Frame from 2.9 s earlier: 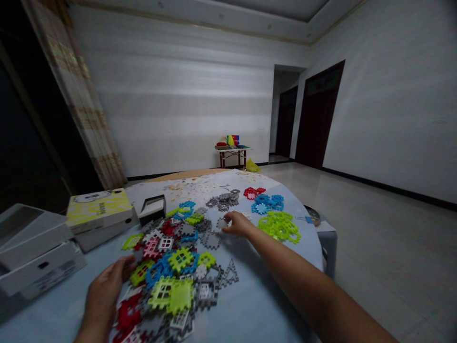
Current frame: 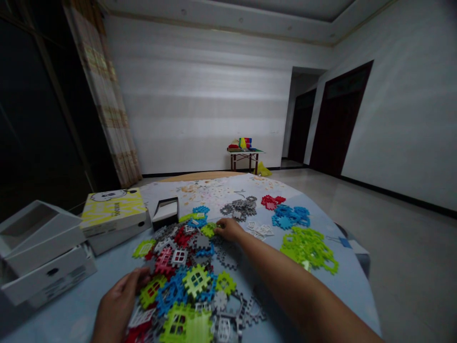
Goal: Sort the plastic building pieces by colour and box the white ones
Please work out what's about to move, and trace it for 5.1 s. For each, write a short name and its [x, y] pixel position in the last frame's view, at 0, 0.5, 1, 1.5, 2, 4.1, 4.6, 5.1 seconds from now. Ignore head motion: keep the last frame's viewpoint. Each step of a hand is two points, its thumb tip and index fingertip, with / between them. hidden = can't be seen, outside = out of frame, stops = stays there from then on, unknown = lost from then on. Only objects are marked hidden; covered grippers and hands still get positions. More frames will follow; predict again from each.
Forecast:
lime green gear piece: [210, 229] [235, 231] [298, 226] hidden hidden hidden hidden hidden
lime green gear piece: hidden [211, 230] [211, 230] [211, 230] [211, 230] [209, 230] [216, 230] [290, 239]
right hand: [215, 232]/[216, 225] [238, 240]/[237, 222] [301, 237]/[304, 220] [249, 255]/[246, 237] [237, 256]/[237, 239] [212, 228]/[212, 222] [215, 241]/[216, 221] [288, 247]/[286, 227]

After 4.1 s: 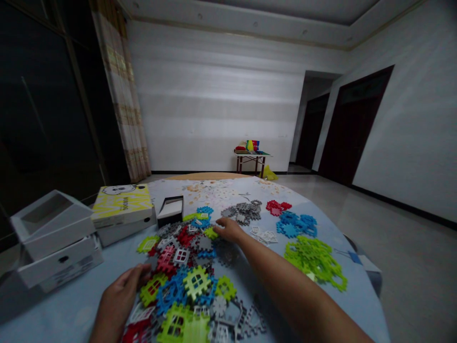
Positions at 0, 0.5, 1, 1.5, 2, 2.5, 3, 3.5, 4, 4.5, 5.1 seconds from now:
lime green gear piece: [211, 232] [219, 231] [295, 248] hidden hidden hidden hidden hidden hidden hidden hidden
blue gear piece: hidden hidden hidden hidden hidden [193, 254] [259, 227] hidden hidden hidden hidden
small white window piece: hidden hidden hidden hidden hidden hidden hidden hidden [222, 302] [222, 302] [219, 293]
left hand: [142, 267]/[148, 268] [141, 265]/[148, 270] [135, 267]/[145, 269] [155, 262]/[157, 260] [170, 290]/[172, 277] [195, 252]/[186, 253] [264, 224]/[252, 227] [292, 209]/[282, 214] [240, 232]/[231, 234] [222, 289]/[223, 275] [218, 303]/[225, 294]
right hand: [215, 229]/[215, 223] [217, 243]/[219, 223] [292, 256]/[291, 235] [272, 263]/[269, 242] [258, 278]/[249, 265] [258, 279]/[249, 265] [260, 275]/[253, 261] [258, 270]/[250, 254] [263, 270]/[255, 260] stops

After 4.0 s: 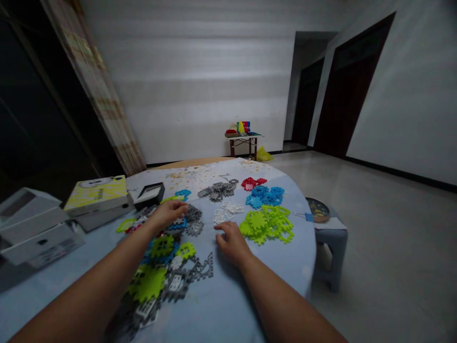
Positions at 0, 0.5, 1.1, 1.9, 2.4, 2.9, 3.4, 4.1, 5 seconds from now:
left hand: [193, 208]/[190, 210] [177, 254]/[183, 244] [174, 264]/[183, 257] [217, 204]/[211, 201] [196, 282]/[203, 264] [194, 262]/[200, 249] [182, 297]/[195, 258] [165, 247]/[168, 233] [168, 263]/[173, 262]

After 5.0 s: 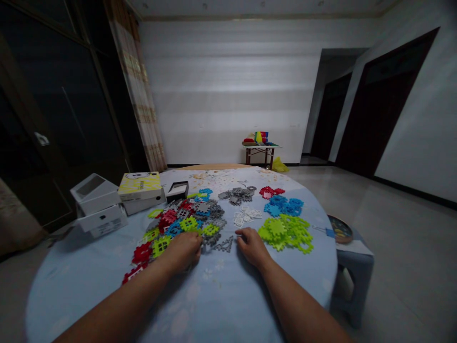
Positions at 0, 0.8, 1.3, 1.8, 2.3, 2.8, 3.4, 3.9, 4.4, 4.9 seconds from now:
left hand: [196, 250]/[199, 251] [189, 213]/[188, 211] [203, 221]/[201, 220] [222, 205]/[220, 211] [227, 220]/[223, 224] [209, 255]/[207, 253] [228, 195]/[222, 200] [221, 206]/[216, 204] [221, 206]/[218, 202] [217, 188]/[214, 195]
right hand: [239, 238]/[235, 234] [235, 243]/[231, 238] [226, 248]/[221, 241] [231, 243]/[225, 238] [234, 239]/[230, 234] [236, 239]/[231, 234] [233, 239]/[228, 234] [231, 242]/[225, 236] stops

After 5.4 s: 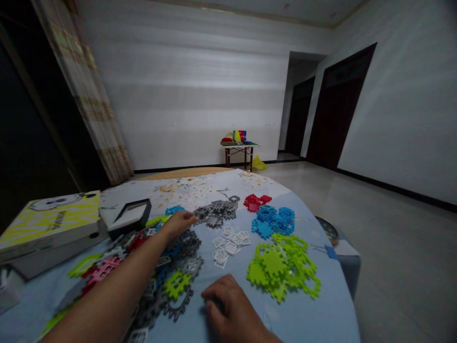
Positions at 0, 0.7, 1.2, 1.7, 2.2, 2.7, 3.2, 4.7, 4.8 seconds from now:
left hand: [202, 218]/[196, 219] [189, 242]/[191, 238] [186, 222]/[179, 229] [188, 226]/[183, 220] [184, 235]/[182, 230] [183, 220]/[179, 226] unknown
right hand: [212, 308]/[201, 300] [208, 275]/[199, 270] [205, 284]/[193, 281] stops

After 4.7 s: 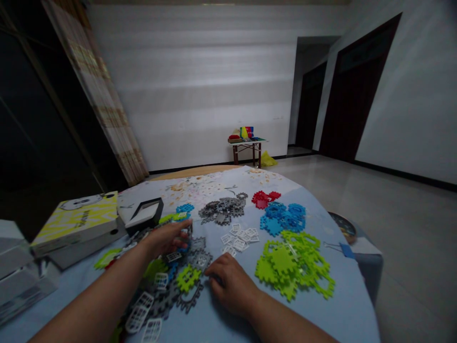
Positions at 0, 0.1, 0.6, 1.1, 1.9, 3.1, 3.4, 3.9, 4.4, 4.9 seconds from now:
left hand: [193, 218]/[190, 228] [201, 215]/[198, 225] [193, 227]/[189, 230] [177, 256]/[174, 261] [214, 219]/[214, 222] [190, 239]/[190, 238] [187, 246]/[188, 239] [187, 238]/[183, 240] [211, 233]/[205, 241] [206, 234]/[204, 229]
right hand: [213, 283]/[202, 278] [214, 282]/[203, 278] [214, 284]/[203, 280] [214, 285]/[203, 280] [215, 285]/[204, 281] [207, 305]/[196, 301] stops

